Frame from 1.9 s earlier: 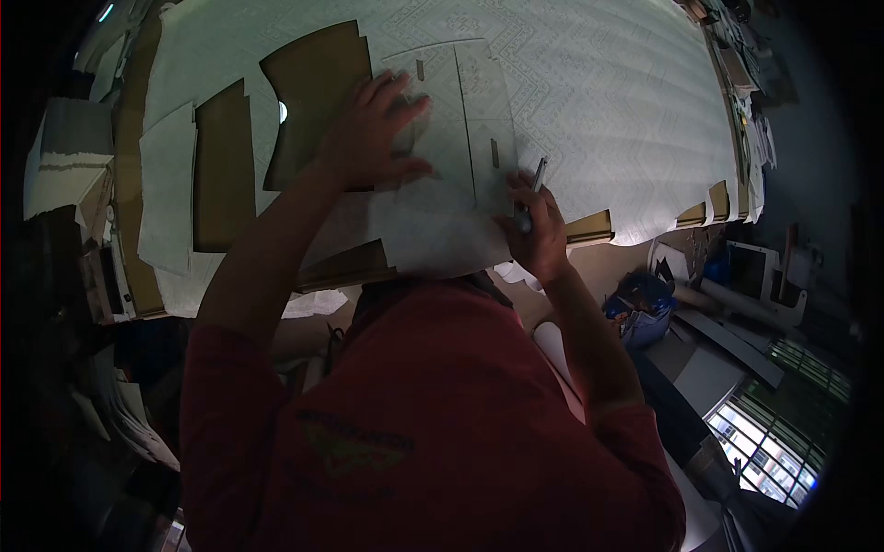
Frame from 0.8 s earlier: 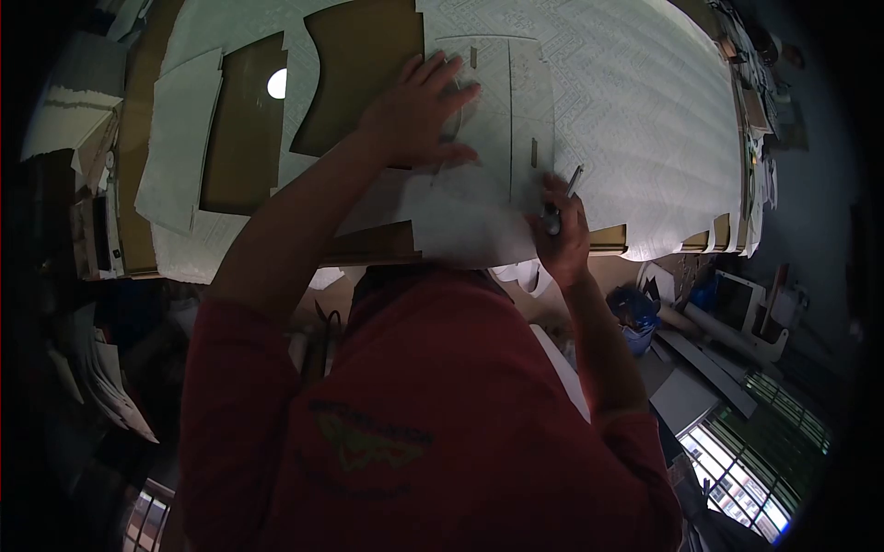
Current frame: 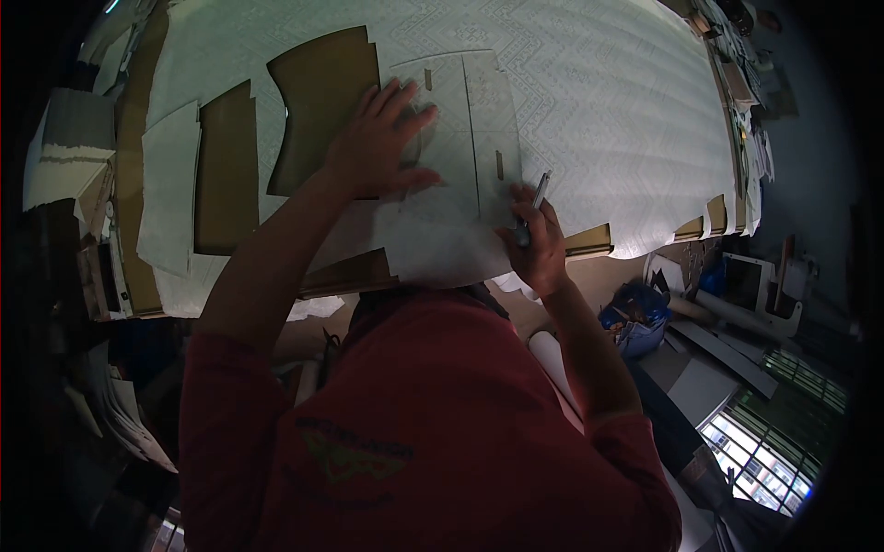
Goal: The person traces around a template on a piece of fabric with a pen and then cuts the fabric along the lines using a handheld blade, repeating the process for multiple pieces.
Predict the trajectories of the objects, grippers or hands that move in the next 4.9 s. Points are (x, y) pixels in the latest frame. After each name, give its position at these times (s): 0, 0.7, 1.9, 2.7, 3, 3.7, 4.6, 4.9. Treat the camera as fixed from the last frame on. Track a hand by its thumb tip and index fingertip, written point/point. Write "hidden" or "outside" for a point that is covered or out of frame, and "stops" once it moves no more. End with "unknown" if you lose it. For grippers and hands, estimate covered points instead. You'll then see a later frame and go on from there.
left hand: (434, 179)/(432, 110) (435, 179)/(431, 109) (435, 181)/(429, 110) (432, 176)/(427, 109) (432, 177)/(428, 109) (431, 179)/(428, 110) (462, 183)/(465, 125) (457, 201)/(488, 113)

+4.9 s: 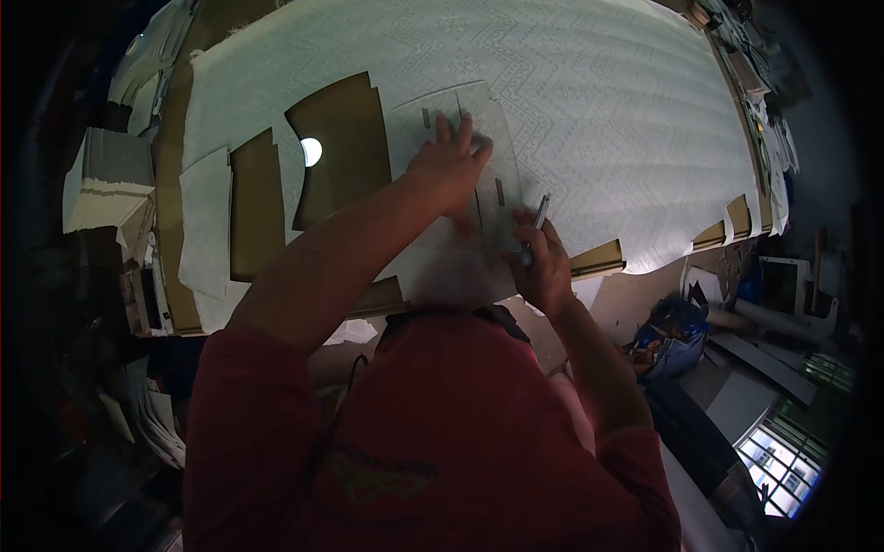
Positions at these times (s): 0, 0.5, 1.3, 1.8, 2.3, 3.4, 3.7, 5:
grey-handled cutting knife: (536, 226) (563, 268) (552, 252) (547, 255) (545, 258) (548, 268) (541, 267) (559, 224)
right hand: (508, 253)/(518, 233) (556, 271)/(557, 259) (548, 259)/(546, 250) (544, 263)/(542, 254) (542, 265)/(539, 255) (542, 266)/(548, 260) (536, 263)/(543, 261) (553, 232)/(553, 223)

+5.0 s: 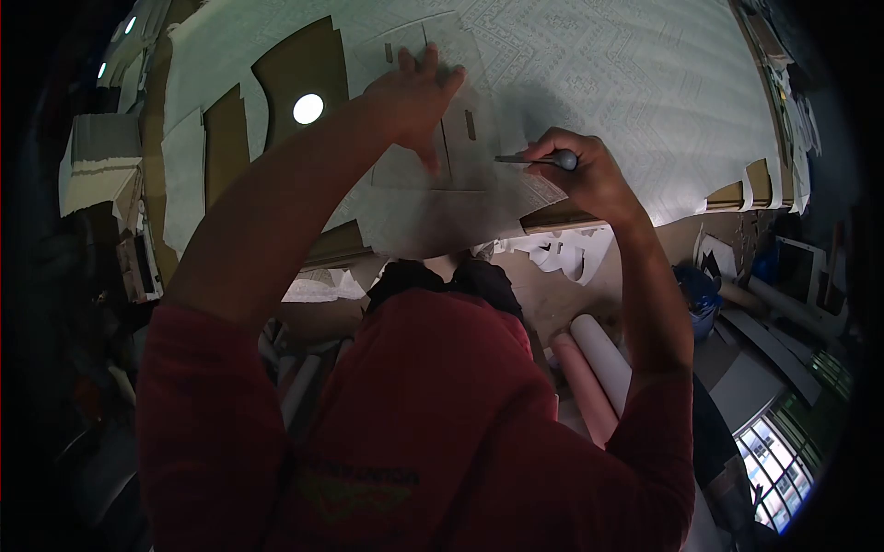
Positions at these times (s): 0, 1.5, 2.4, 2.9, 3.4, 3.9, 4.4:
grey-handled cutting knife: (539, 160) (539, 173) (523, 148) (498, 41) (498, 11) (500, 21) (488, 34)
right hand: (531, 169)/(530, 159) (529, 177)/(536, 167) (507, 152)/(523, 147) (486, 42)/(495, 39) (498, 19)/(495, 14) (499, 27)/(496, 21) (479, 33)/(489, 30)

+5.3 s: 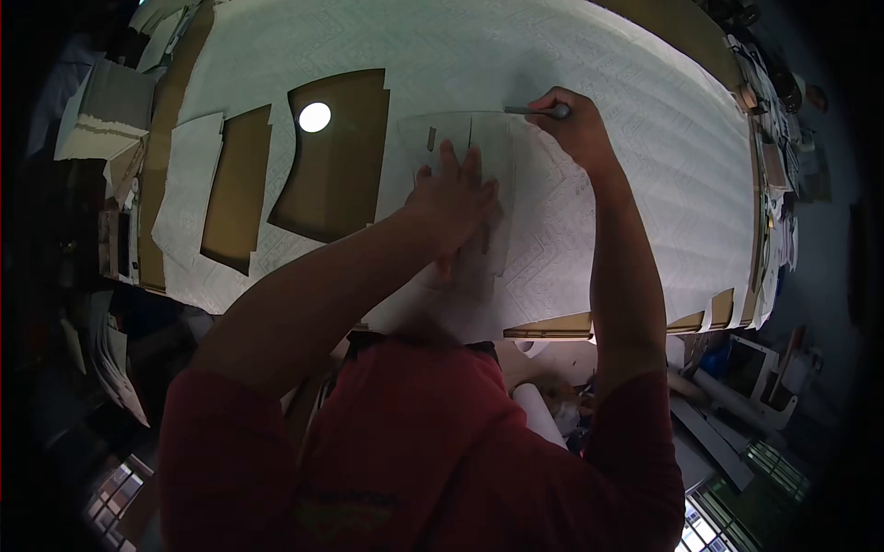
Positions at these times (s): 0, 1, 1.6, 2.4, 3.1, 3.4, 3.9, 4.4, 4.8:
grey-handled cutting knife: (537, 110) (430, 96) (455, 309) (375, 293) (391, 261) (404, 242) (419, 208) (424, 150) (361, 320)
left hand: (440, 271)/(487, 181) (441, 270)/(491, 185) (437, 268)/(489, 185) (445, 269)/(495, 179) (435, 245)/(494, 182) (435, 217)/(480, 164) (438, 184)/(450, 144) (430, 182)/(450, 141) (433, 184)/(443, 138)
right hand: (532, 117)/(536, 111) (425, 102)/(420, 95) (453, 309)/(463, 300) (367, 288)/(377, 287) (386, 257)/(397, 257) (397, 239)/(408, 238) (415, 208)/(426, 203) (395, 142)/(406, 127) (359, 316)/(357, 301)

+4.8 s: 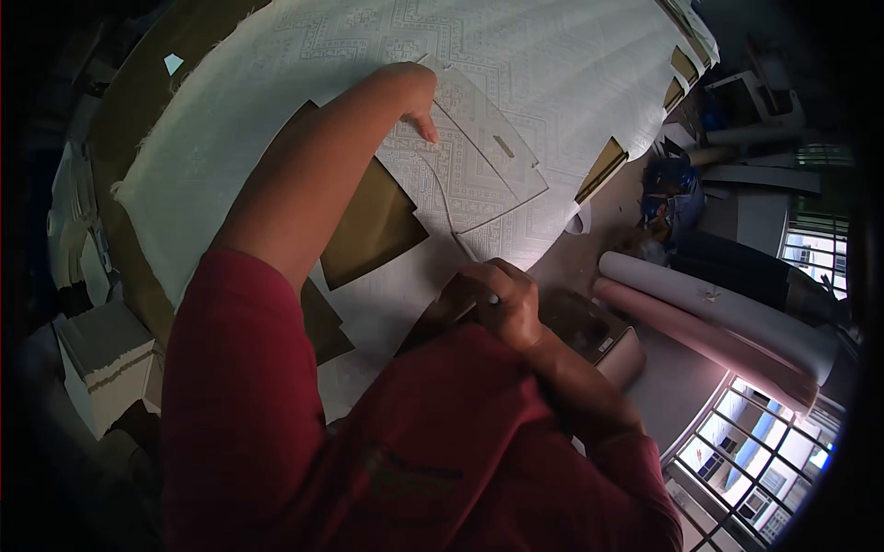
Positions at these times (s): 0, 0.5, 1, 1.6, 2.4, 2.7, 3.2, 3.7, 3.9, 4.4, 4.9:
clear plastic template: (463, 149) (463, 149) (477, 137) (522, 95) (523, 94) (526, 92) (524, 94) (527, 97) (538, 94) (543, 93) (514, 64)
grey-handled cutting knife: (479, 282) (584, 241) (627, 154) (572, 95) (588, 103) (587, 102) (587, 103) (610, 96) (620, 97) (616, 98) (593, 75)
white cut fabric panel: hidden hidden (513, 131) (513, 131) (463, 134) (318, 226) (230, 349) (240, 321) stops
left hand: (428, 144)/(401, 109) (470, 187)/(460, 148) (527, 196)/(489, 162) (482, 185)/(428, 182) (459, 153)/(445, 171) (313, 255)/(307, 264) (266, 293)/(224, 285) (541, 132)/(514, 93) (557, 131)/(526, 94) (547, 120)/(524, 76) (517, 89)/(489, 50)
right hand: (474, 282)/(465, 269) (575, 249)/(576, 242) (618, 164)/(625, 153) (572, 136)/(567, 112) (574, 126)/(575, 112) (575, 125)/(575, 113) (576, 124)/(575, 109) (607, 122)/(607, 105) (617, 127)/(620, 108) (613, 136)/(617, 109) (588, 110)/(589, 84)

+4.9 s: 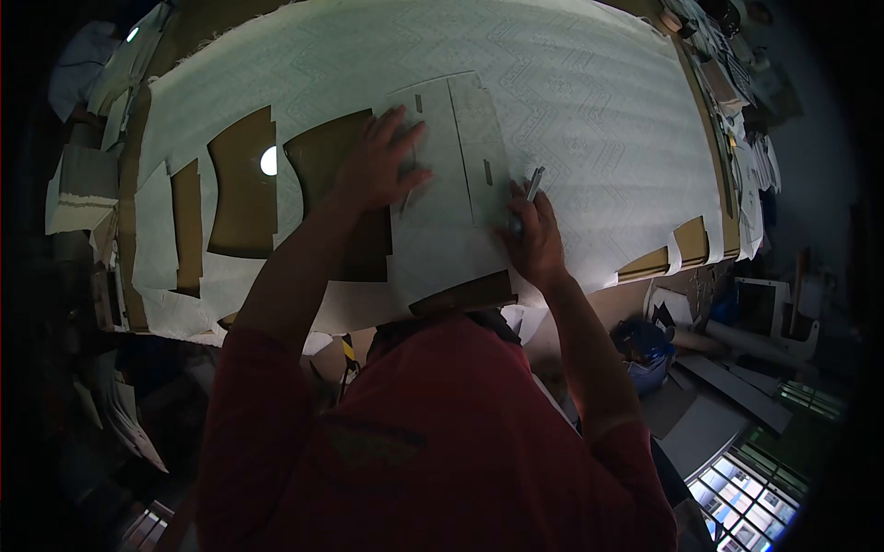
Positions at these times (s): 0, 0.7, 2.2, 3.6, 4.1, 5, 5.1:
grey-handled cutting knife: (528, 197) (525, 194) (530, 227) (520, 201) stops
right hand: (500, 231)/(510, 204) (496, 227)/(506, 203) (498, 246)/(507, 229) (486, 226)/(499, 205) stops

